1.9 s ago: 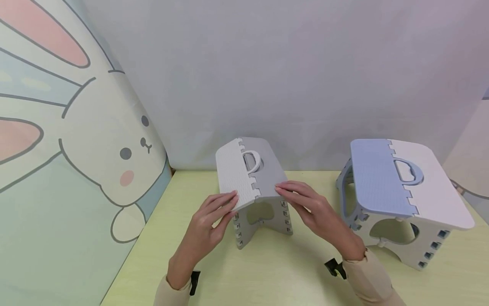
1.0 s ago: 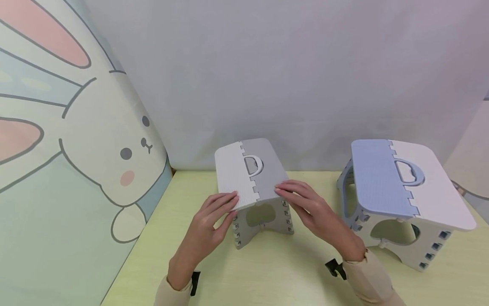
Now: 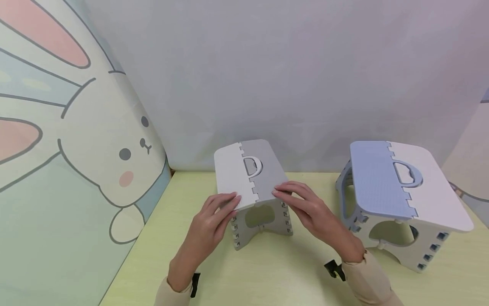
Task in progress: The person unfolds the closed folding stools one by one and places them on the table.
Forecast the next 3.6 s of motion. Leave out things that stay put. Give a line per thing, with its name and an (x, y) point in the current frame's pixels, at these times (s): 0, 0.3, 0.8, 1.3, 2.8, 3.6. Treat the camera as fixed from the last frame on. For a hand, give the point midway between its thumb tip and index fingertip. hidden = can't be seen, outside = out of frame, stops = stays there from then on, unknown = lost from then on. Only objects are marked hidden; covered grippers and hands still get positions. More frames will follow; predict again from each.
left hand: (238, 209) (238, 208) (239, 208) (241, 208) (257, 215) (268, 229)
right hand: (283, 201) (282, 201) (281, 202) (282, 202) (298, 213) (308, 225)

